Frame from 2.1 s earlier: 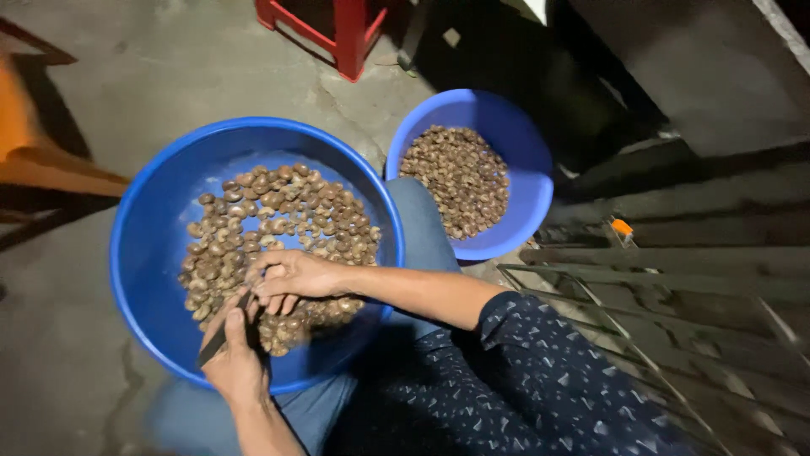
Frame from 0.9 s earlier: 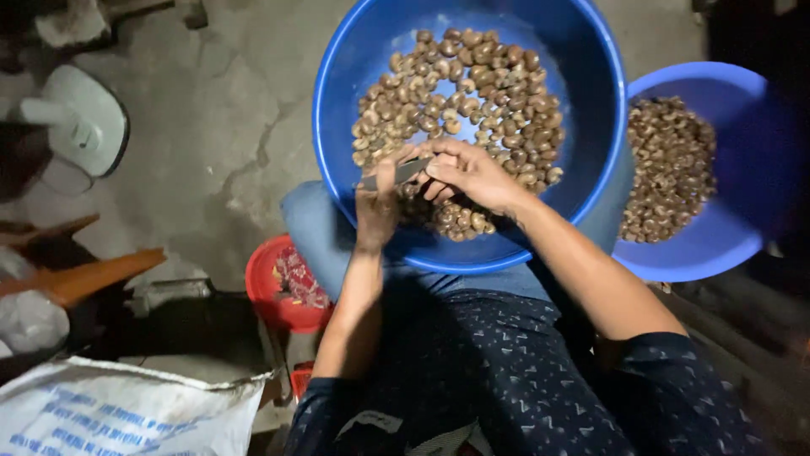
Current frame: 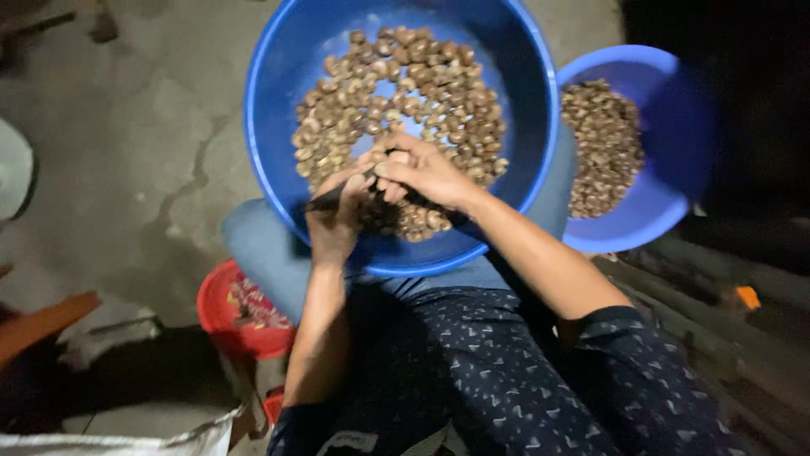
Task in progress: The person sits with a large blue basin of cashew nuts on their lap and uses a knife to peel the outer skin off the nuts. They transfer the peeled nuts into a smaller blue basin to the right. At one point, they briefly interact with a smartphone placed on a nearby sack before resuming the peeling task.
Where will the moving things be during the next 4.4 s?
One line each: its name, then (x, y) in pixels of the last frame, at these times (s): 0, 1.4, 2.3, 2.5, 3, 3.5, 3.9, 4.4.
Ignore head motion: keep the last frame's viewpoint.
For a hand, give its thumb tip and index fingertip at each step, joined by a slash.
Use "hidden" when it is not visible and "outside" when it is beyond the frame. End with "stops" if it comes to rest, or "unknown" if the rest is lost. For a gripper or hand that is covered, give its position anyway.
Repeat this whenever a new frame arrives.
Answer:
small dark knife: (342, 194) (326, 183) (337, 190) (339, 189) (340, 191) (332, 190) (323, 185) (325, 190)
left hand: (361, 175)/(367, 169) (343, 166)/(347, 154) (352, 176)/(360, 163) (359, 177)/(365, 160) (359, 171)/(366, 161) (347, 183)/(351, 164) (337, 170)/(349, 159) (346, 171)/(354, 157)
right hand: (380, 170)/(372, 151) (393, 196)/(377, 179) (377, 150)/(371, 145) (377, 156)/(368, 142) (376, 168)/(370, 151) (371, 175)/(365, 154) (376, 170)/(376, 144) (380, 173)/(380, 148)

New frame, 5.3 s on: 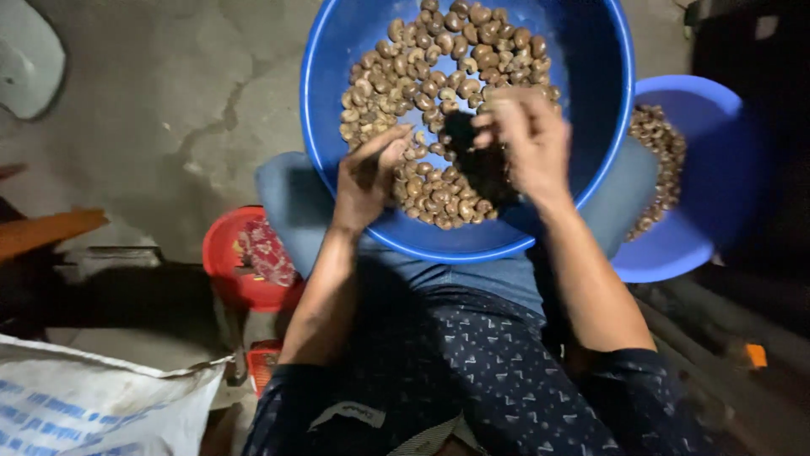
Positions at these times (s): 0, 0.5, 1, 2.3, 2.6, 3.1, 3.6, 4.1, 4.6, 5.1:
small dark knife: (375, 158) (376, 158) (376, 154) (389, 127) (389, 122) (380, 134) (368, 148) (354, 163) stops
left hand: (401, 143)/(409, 130) (395, 147)/(406, 132) (395, 143)/(401, 129) (406, 125)/(420, 107) (407, 122)/(426, 109) (401, 133)/(419, 125) (415, 149)/(415, 138) (374, 147)/(380, 141) stops
right hand: (501, 101)/(492, 93) (704, 130)/(708, 122) (442, 118)/(448, 98) (432, 115)/(427, 109) (437, 110)/(432, 107) (426, 120)/(421, 109) (431, 142)/(437, 119) (484, 128)/(501, 102) (684, 147)/(705, 132) (408, 205)/(390, 184)

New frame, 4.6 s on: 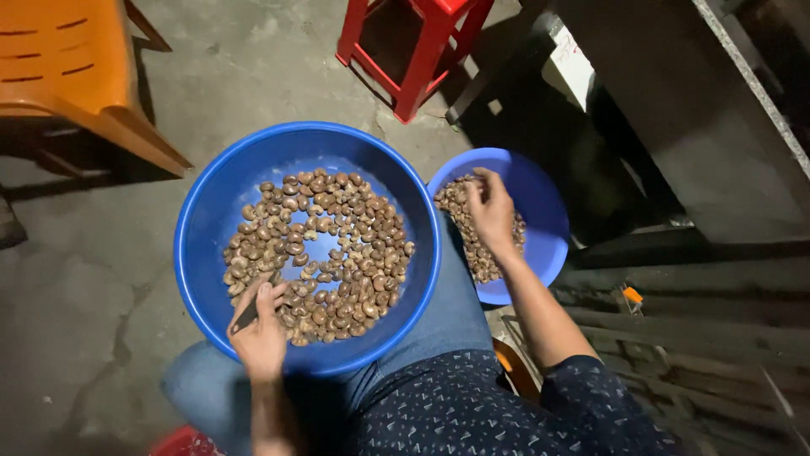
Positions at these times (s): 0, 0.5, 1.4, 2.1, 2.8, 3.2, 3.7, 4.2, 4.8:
small dark knife: (254, 307) (252, 306) (254, 307) hidden hidden (303, 267) (306, 272) stops
left hand: (263, 287)/(270, 279) (259, 288)/(266, 281) (263, 284)/(262, 276) (289, 277)/(274, 258) (301, 308)/(277, 281) outside outside outside outside
right hand: (469, 185)/(473, 172) (321, 320)/(299, 311) (297, 279)/(293, 274) (271, 260)/(265, 267) (277, 268)/(270, 273) (273, 266)/(274, 270) (269, 268)/(266, 278) (272, 264)/(274, 271) (273, 265)/(277, 273)

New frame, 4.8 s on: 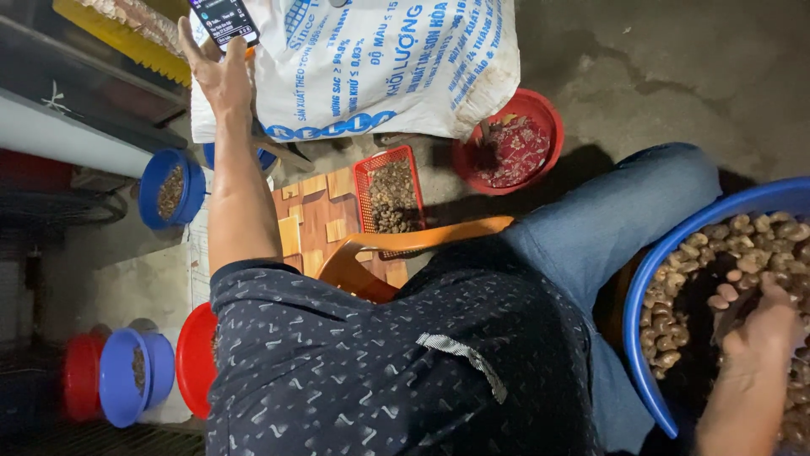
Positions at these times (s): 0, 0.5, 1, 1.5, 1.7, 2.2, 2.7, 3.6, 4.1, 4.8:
small dark knife: (738, 313) (734, 313) (729, 315) stops
left hand: (235, 40)/(177, 21) (232, 44)/(178, 22) (229, 51)/(178, 22) (225, 43)/(186, 19) (223, 44)/(185, 17) (210, 34)/(175, 9) (184, 4)/(199, 12) (245, 14)/(170, 6) (221, 26)/(159, 16) (175, 16)/(181, 12)
right hand: (764, 273)/(750, 274) (760, 273)/(746, 272) (755, 275)/(744, 278) (750, 275)/(732, 269) (749, 275)/(742, 276) (746, 275)/(738, 273) (744, 278)/(732, 274) (748, 275)/(727, 272) (748, 275)/(729, 269) (745, 276)/(741, 272)

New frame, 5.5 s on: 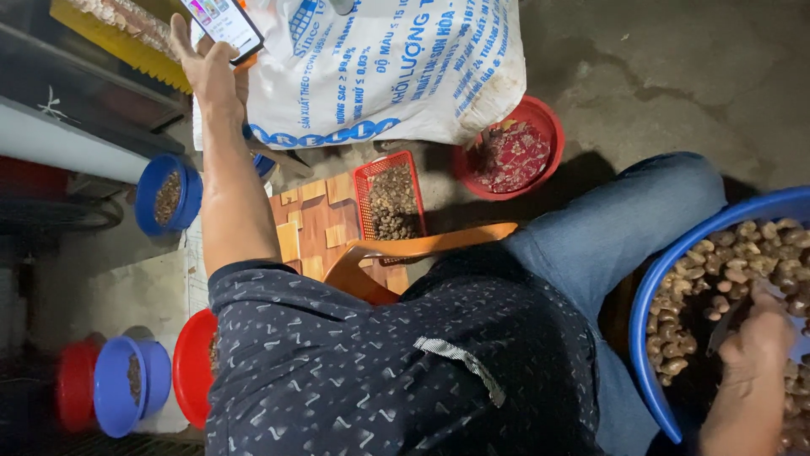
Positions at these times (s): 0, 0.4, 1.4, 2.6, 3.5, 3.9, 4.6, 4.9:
left hand: (229, 49)/(175, 17) (235, 41)/(176, 14) (182, 27)/(188, 14) (179, 33)/(172, 25) (216, 35)/(185, 17) (196, 27)/(181, 17) (204, 33)/(183, 16) (210, 29)/(186, 18)

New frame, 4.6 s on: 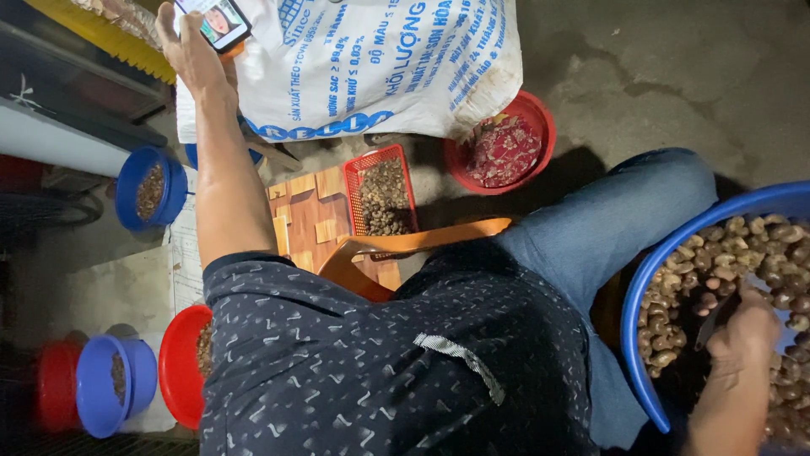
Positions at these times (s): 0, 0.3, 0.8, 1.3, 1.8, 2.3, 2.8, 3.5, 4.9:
small dark knife: (718, 319) (718, 321) (720, 322) (720, 321) (720, 320) (720, 320) (721, 327) (774, 359) (760, 288)
left hand: (189, 22)/(166, 3) (195, 17)/(169, 6) (176, 20)/(168, 6) (172, 22)/(165, 8) (171, 21)/(166, 8) (173, 22)/(164, 8) (393, 84)/(326, 36) (756, 349)/(776, 298) (777, 302)/(807, 299)
right hand: (738, 284)/(734, 284) (739, 286)/(737, 283) (740, 288)/(729, 277) (741, 285)/(734, 284) (743, 287)/(739, 284) (740, 282)/(740, 280) (743, 295)/(739, 286) outside (802, 319)/(793, 304)

